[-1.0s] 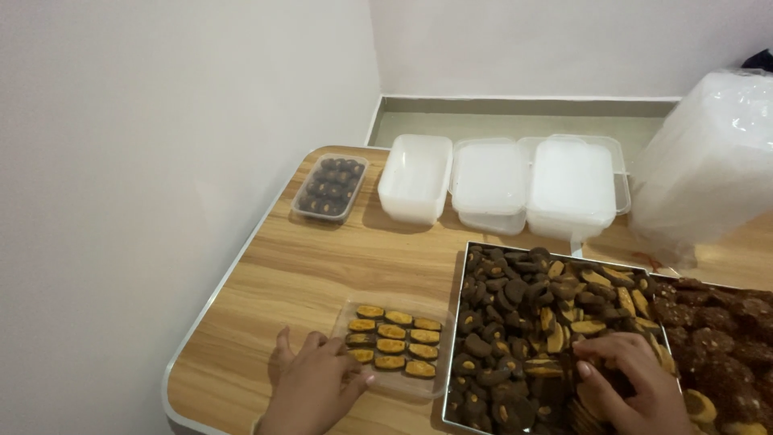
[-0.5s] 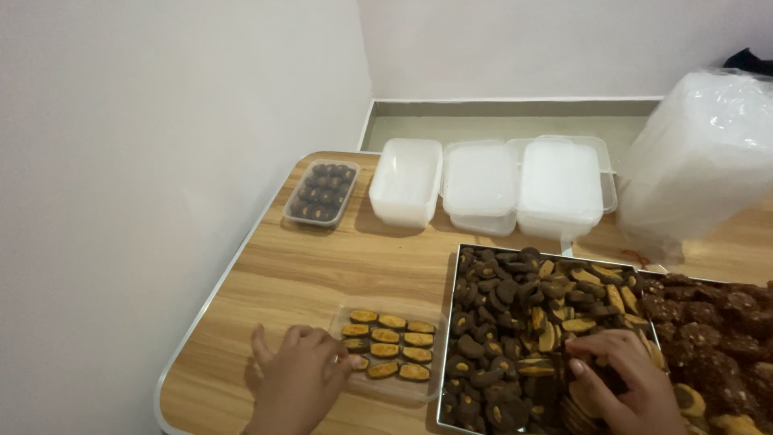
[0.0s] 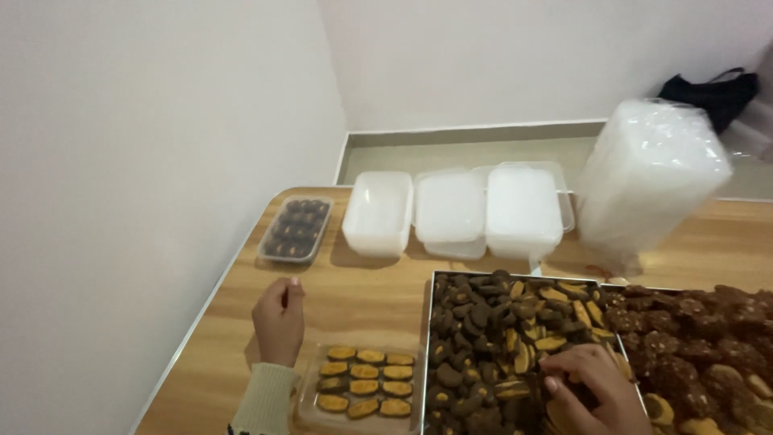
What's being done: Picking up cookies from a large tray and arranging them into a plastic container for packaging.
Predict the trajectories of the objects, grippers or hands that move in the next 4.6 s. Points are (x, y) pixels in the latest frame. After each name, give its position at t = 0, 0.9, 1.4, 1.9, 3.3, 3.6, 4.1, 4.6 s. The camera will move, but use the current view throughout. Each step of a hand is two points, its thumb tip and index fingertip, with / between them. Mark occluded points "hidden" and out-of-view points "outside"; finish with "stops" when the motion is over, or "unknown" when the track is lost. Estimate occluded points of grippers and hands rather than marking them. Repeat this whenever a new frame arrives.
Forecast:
left hand: (294, 282)/(301, 301) (317, 292)/(304, 319) (316, 293)/(303, 319) (316, 292)/(303, 319) (317, 293)/(305, 319) stops
right hand: (549, 376)/(537, 364) (543, 381)/(535, 373) (543, 378)/(532, 372) (545, 377)/(532, 371) (536, 373)/(524, 369) (537, 378)/(525, 373) stops

